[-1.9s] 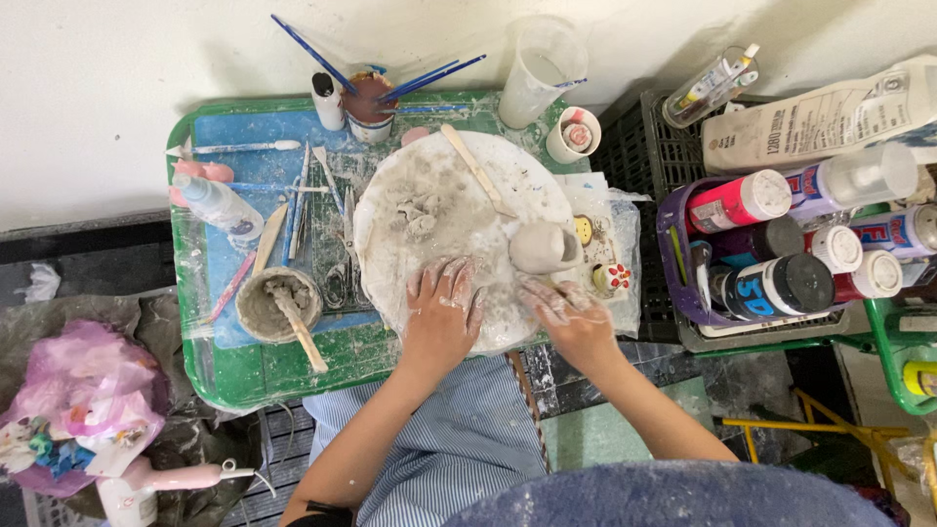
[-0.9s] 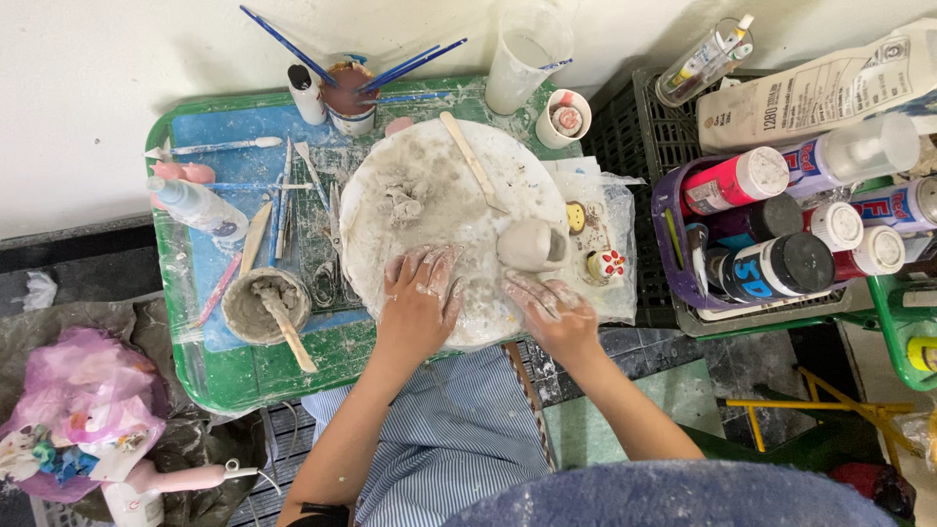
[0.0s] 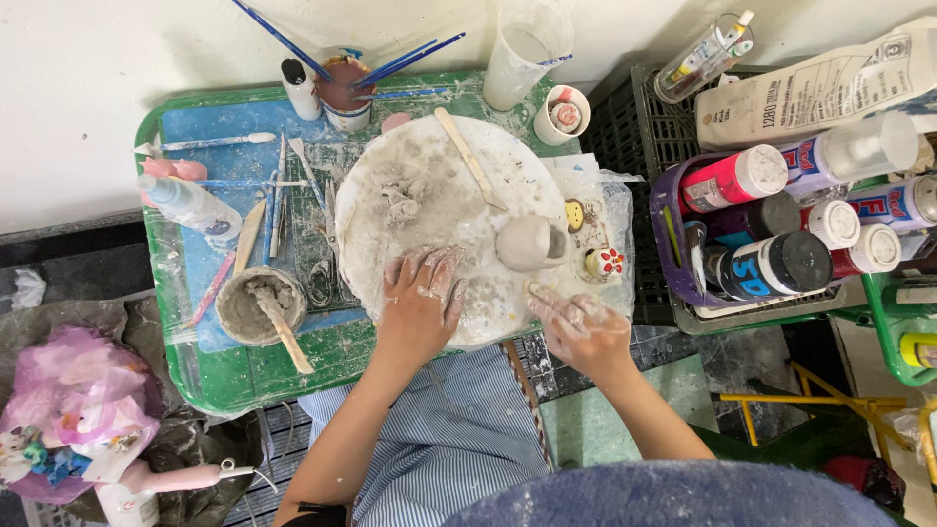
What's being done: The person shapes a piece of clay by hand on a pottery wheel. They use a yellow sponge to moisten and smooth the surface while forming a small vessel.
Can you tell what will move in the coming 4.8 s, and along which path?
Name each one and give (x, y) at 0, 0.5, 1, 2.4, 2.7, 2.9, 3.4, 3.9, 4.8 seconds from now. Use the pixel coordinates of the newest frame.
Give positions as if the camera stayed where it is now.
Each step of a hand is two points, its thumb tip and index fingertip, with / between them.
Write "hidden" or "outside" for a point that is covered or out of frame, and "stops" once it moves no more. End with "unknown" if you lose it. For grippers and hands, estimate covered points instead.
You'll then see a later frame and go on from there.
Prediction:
small gray clay vessel: (530, 243) (530, 243) (530, 243) (500, 289) (496, 291) (488, 294) (471, 298) (462, 295) (455, 301)
yellow half-round sponge: (539, 291) (530, 287) (521, 282) (537, 262) (530, 270) (526, 284) (510, 303) (504, 308) (526, 303)
left hand: (461, 294)/(453, 251) (466, 297)/(455, 253) (461, 296)/(454, 254) (508, 304)/(491, 262) (510, 300)/(492, 264) (500, 295)/(491, 265) (480, 295)/(483, 270) (480, 290)/(477, 252) (417, 277)/(432, 248)
right hand: (551, 311)/(533, 297) (505, 304)/(502, 282) (526, 310)/(532, 313) (530, 262)/(528, 246) (522, 269)/(519, 253) (516, 278)/(514, 260) (505, 293)/(504, 273) (500, 297)/(498, 276) (520, 294)/(513, 282)

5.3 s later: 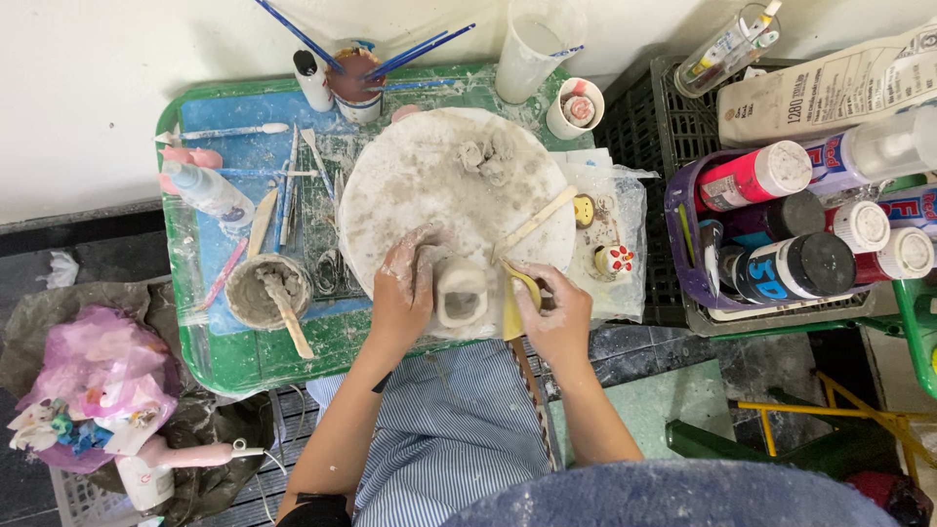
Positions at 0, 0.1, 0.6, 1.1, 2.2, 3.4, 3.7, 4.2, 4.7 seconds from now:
yellow half-round sponge: (518, 296) (501, 313) (500, 323) (558, 306) (470, 305) (484, 312) (497, 322) (513, 316) (517, 310)
left hand: (426, 258)/(433, 231) (426, 259)/(430, 230) (424, 261)/(436, 234) (448, 284)/(467, 262) (452, 288)/(465, 264) (453, 292)/(467, 267) (453, 291)/(467, 268) (453, 293)/(464, 268) (465, 303)/(462, 264)
right hand: (520, 284)/(520, 267) (500, 298)/(501, 287) (508, 310)/(515, 300) (553, 299)/(559, 284) (495, 318)/(477, 301) (495, 323)/(493, 304) (490, 335)/(504, 317) (510, 324)/(527, 311) (498, 325)/(526, 305)

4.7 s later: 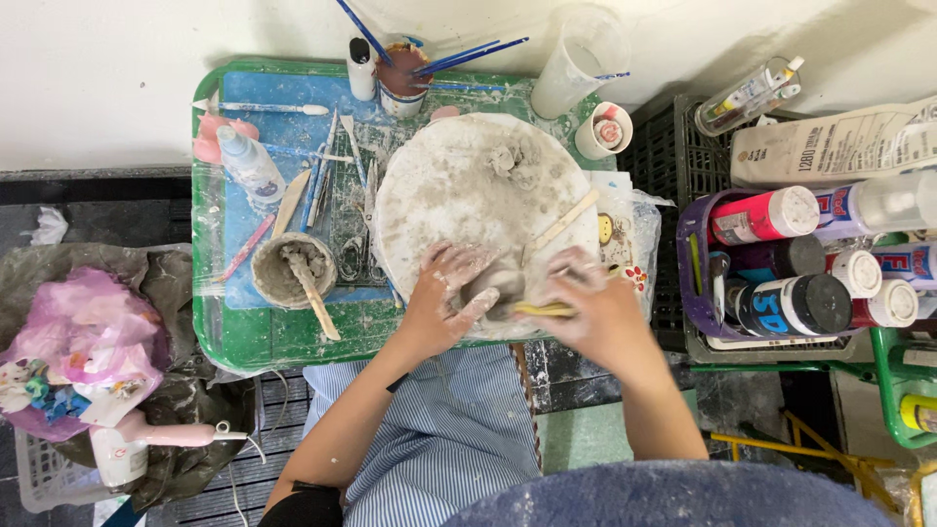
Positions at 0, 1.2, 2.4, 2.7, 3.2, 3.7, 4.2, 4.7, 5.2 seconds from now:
small gray clay vessel: (498, 290) (419, 234) (415, 242) (418, 242) (419, 243) (429, 262) (429, 267) stops
yellow half-round sponge: (543, 309) (486, 228) (504, 228) stops
left hand: (491, 297)/(490, 258) (451, 247)/(424, 202) (434, 272)/(396, 218) (434, 276)/(397, 224) (427, 282)/(391, 221) (421, 285)/(408, 243) (429, 299)/(409, 246) (422, 302)/(412, 261) (419, 297)/(414, 254)
right hand: (522, 322)/(553, 304) (497, 237)/(507, 225) (442, 291)/(453, 235) (450, 306)/(463, 246) (442, 319)/(441, 268) (475, 297)/(484, 259) (419, 305)/(419, 276) (415, 311)/(407, 279) (422, 321)/(422, 288)

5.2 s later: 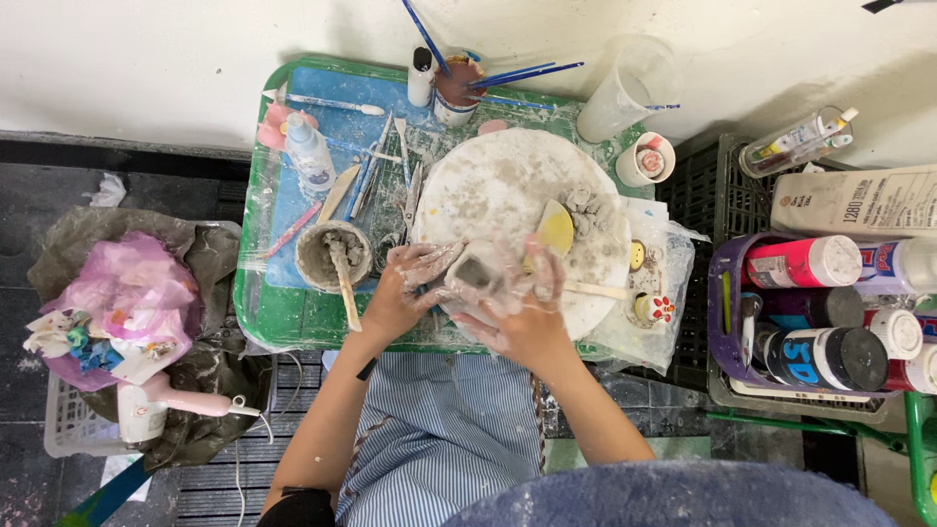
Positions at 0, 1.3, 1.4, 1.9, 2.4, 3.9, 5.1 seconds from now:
small gray clay vessel: (474, 271) (477, 262) (480, 259) (478, 260) (485, 219) (534, 156) (534, 156)
lump of clay scraps: (589, 212) (589, 212) (589, 212) (585, 209) (601, 241) (581, 243) (577, 251)
left hand: (453, 296)/(455, 253) (494, 294)/(450, 231) (491, 295)/(454, 229) (491, 298)/(465, 230) (487, 295)/(434, 228) (472, 278)/(479, 248) (513, 325)/(481, 287)
right hand: (454, 318)/(459, 285) (575, 260)/(587, 246) (584, 235)/(617, 201) (570, 223)/(593, 199) (580, 251)/(594, 231) (563, 242)/(557, 236) (539, 276)/(563, 229)

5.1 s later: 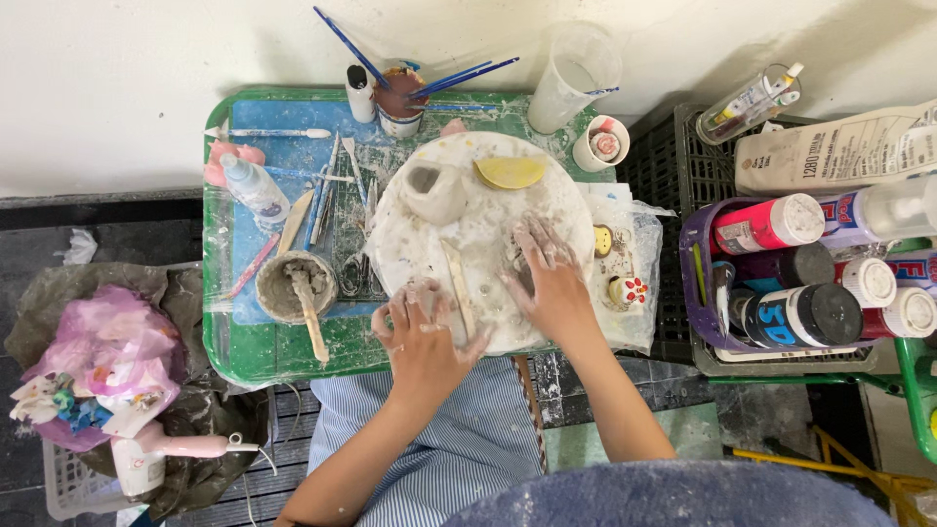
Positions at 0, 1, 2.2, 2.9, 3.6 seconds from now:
flat wooden modeling tool: (460, 290) (419, 242) (349, 211) (344, 216) (347, 206)
lump of clay scraps: (523, 255) (543, 246) (526, 254) (489, 268) (517, 251)
left hand: (484, 331)/(447, 297) (432, 291)/(424, 256) (365, 249)/(347, 239) (392, 275)/(377, 247) (431, 267)/(400, 236)
right hand: (504, 277)/(520, 227) (569, 213)/(556, 211) (517, 264)/(518, 232) (491, 284)/(480, 249) (515, 263)/(516, 228)

